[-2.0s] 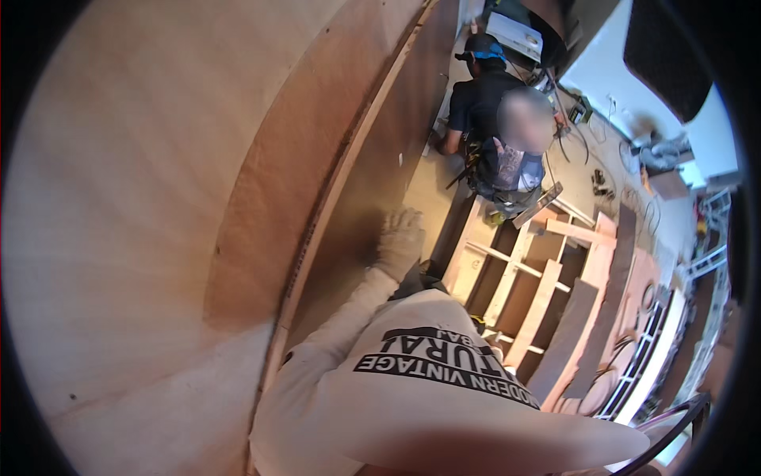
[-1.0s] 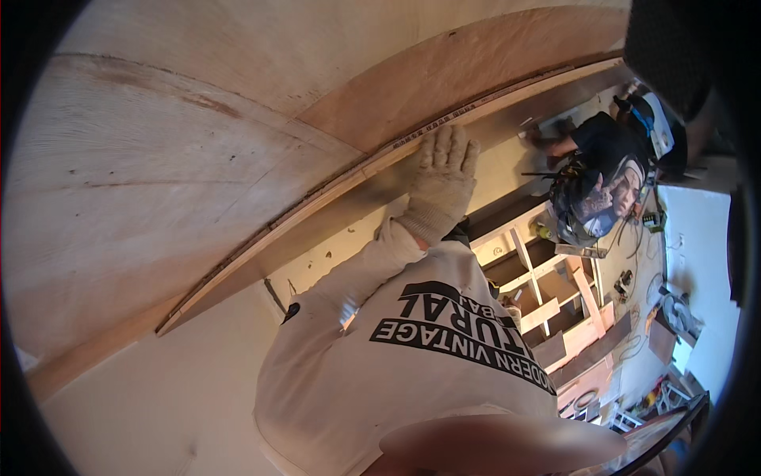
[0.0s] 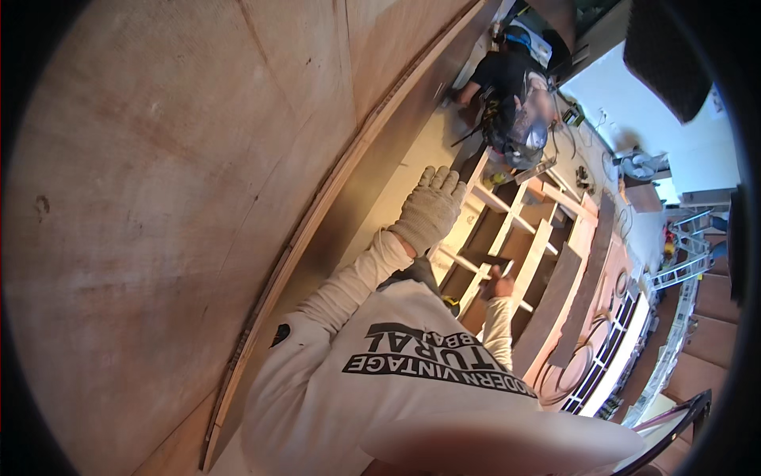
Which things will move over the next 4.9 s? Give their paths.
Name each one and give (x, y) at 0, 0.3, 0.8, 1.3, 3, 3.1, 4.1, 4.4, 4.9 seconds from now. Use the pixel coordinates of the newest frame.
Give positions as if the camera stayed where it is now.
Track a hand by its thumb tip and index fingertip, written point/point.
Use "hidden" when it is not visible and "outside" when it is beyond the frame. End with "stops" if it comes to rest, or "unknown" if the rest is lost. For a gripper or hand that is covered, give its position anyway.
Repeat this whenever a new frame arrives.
metal L-shaped try square: (496, 261) (517, 238) (478, 161) (450, 151) (431, 131) (432, 132) (425, 129) (423, 132) (433, 110)
left hand: (457, 209)/(459, 182) (442, 232)/(448, 195) (396, 183)/(405, 152) (384, 172)/(390, 140) (366, 176)/(367, 161) (366, 174)/(366, 160) (364, 171)/(365, 155) (360, 177)/(363, 158) (374, 154)/(376, 138)
right hand: (494, 266)/(495, 272) (547, 258)/(532, 257) (496, 191)/(469, 175) (477, 129)/(463, 122) (467, 107)/(463, 115) (468, 108)/(464, 115) (455, 101)/(450, 109) (450, 101)/(446, 110) (458, 85)/(456, 94)

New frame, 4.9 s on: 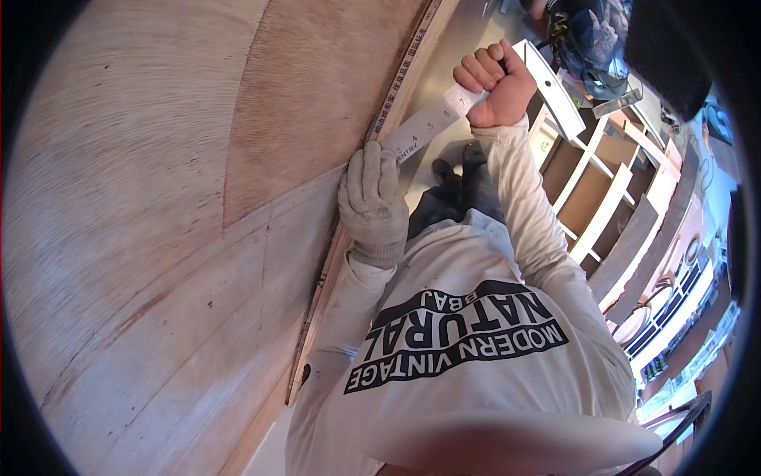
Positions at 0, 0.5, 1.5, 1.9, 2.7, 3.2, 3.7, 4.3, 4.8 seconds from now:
metal L-shaped try square: (466, 98) (476, 84) (484, 61) (496, 43) (481, 54) (488, 59) (491, 47) (489, 23) (491, 12)
left hand: (391, 171)/(389, 156) (397, 160)/(398, 140) (410, 135)/(409, 113) (421, 120)/(420, 96) (407, 130)/(405, 113) (410, 133)/(408, 110) (416, 117)/(415, 92) (419, 97)/(417, 75) (423, 85)/(426, 63)
right hand: (505, 44)/(501, 64) (511, 33)/(508, 50) (520, 16)/(518, 30) (524, 4)/(522, 16) (509, 10)/(508, 27) (518, 14)/(516, 30) (520, 1)/(520, 14) outside outside

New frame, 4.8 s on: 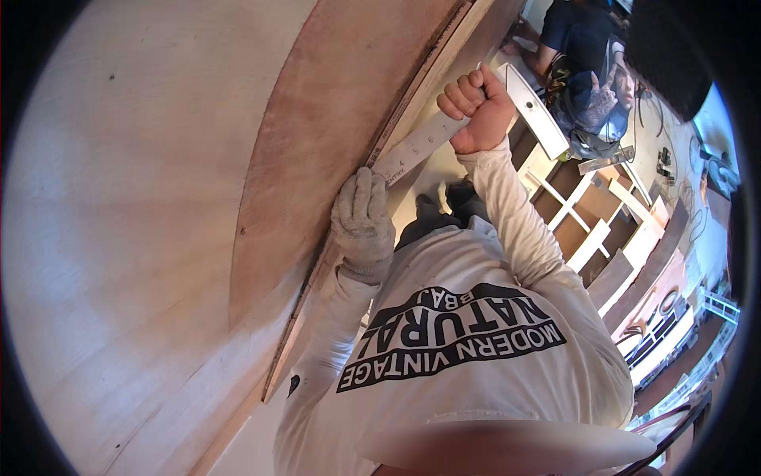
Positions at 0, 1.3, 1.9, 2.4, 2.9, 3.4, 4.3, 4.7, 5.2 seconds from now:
metal L-shaped try square: (453, 121) (432, 173) (424, 168) (419, 159) (431, 153) (451, 136) (479, 94) (476, 85) (480, 90)
left hand: (379, 192)/(380, 178) (358, 231)/(356, 219) (360, 231)/(356, 218) (358, 229)/(356, 213) (365, 218)/(363, 202) (376, 203)/(378, 185) (385, 179)/(390, 157) (390, 173)/(392, 152) (391, 176)/(393, 154)
right hand: (486, 68)/(481, 86) (473, 121)/(465, 141) (466, 109)/(458, 129) (455, 96)/(449, 115) (473, 88)/(467, 107) (494, 78)/(487, 95) (506, 56)/(488, 62) (498, 45)/(485, 55) (502, 51)/(491, 60)

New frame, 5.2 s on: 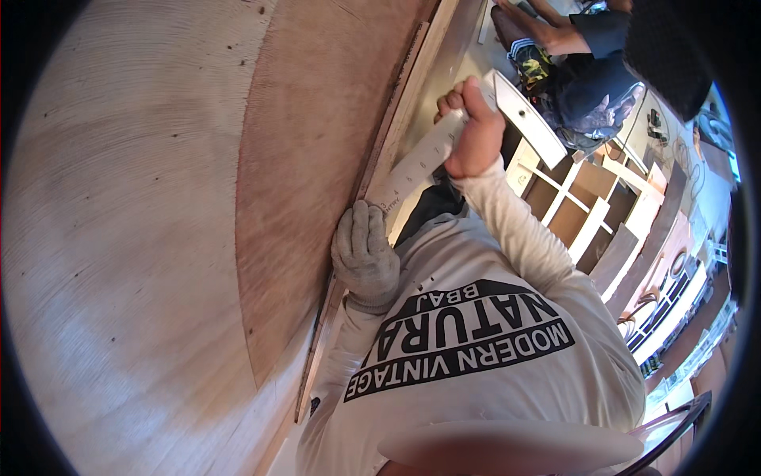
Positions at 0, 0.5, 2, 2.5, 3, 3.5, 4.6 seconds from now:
metal L-shaped try square: (452, 124) (444, 113) (468, 98) (459, 71) (457, 64) (477, 70) (485, 62)
left hand: (378, 225)/(375, 206) (379, 217)/(374, 200) (392, 192)/(389, 174) (389, 183)/(389, 160) (394, 180)/(395, 160) (399, 170)/(398, 145) (413, 145)/(411, 113)
right hand: (470, 74)/(460, 85) (455, 62)/(444, 75) (483, 48)/(475, 57) (471, 32)/(460, 41) (472, 27)/(460, 36) (495, 30)/(482, 36) (512, 10)/(494, 12)

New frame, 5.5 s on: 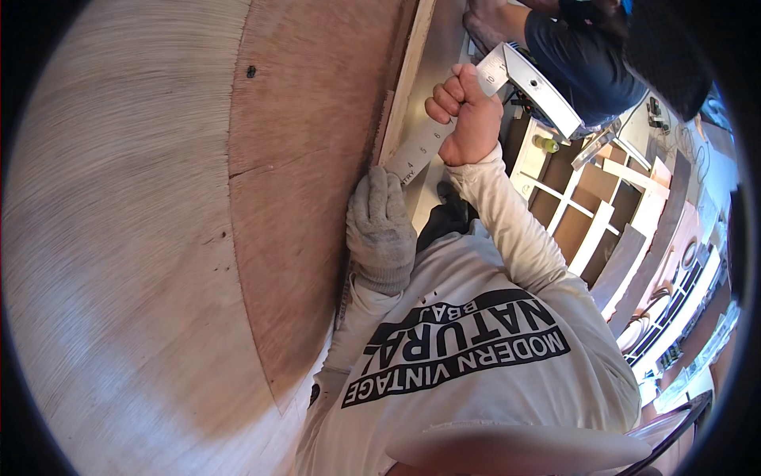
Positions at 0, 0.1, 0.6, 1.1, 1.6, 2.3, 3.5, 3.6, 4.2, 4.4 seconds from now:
metal L-shaped try square: (447, 121) (444, 119) (446, 120) (435, 106) (439, 104) (455, 83) (461, 44) (459, 38) (461, 20) (468, 25)
left hand: (398, 195)/(393, 175) (397, 196)/(393, 175) (397, 193)/(392, 174) (396, 182)/(391, 162) (400, 181)/(394, 162) (408, 161)/(403, 139) (415, 120)/(409, 98) (416, 111)/(412, 87) (418, 92)/(414, 71) (422, 91)/(418, 72)
right hand: (467, 64)/(456, 71) (464, 60)/(452, 68) (464, 63)/(453, 72) (452, 48)/(443, 57) (455, 48)/(444, 59) (474, 28)/(464, 37) outside/(463, 6) outside outside outside

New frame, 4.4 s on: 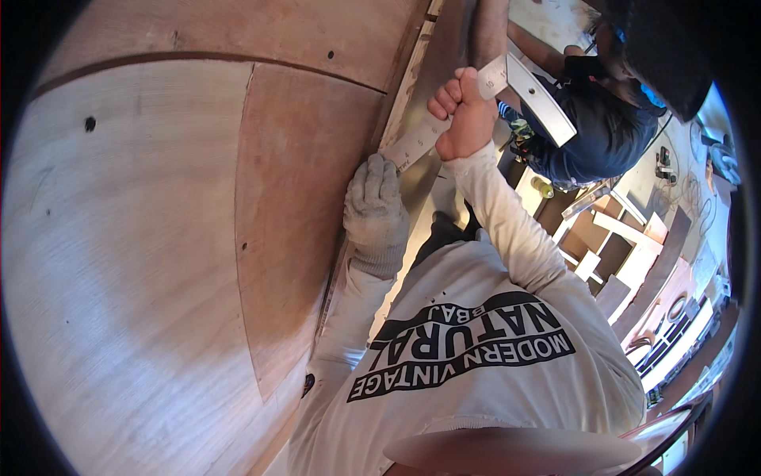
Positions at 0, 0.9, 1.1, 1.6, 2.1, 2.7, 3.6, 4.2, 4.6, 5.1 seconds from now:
metal L-shaped try square: (442, 120) (461, 207) (477, 232) (449, 244) (449, 253) (493, 301) (534, 341) (537, 303) (535, 263) (525, 230)
left hand: (393, 180)/(390, 166) (430, 259)/(416, 239) (438, 276)/(419, 249) (369, 313)/(351, 294) (329, 401)/(313, 410) (359, 329)/(339, 322) (357, 296)/(334, 289) (350, 265)/(343, 264) (366, 220)/(363, 218) (439, 210)/(410, 202)
right hand: (466, 69)/(457, 77) (494, 147)/(480, 155) (512, 197)/(496, 195) (469, 221)/(467, 227) (448, 223)/(452, 229) (507, 286)/(502, 276) (562, 337)/(555, 328) (564, 291)/(553, 284) (550, 241)/(536, 243) (531, 207)/(518, 207)

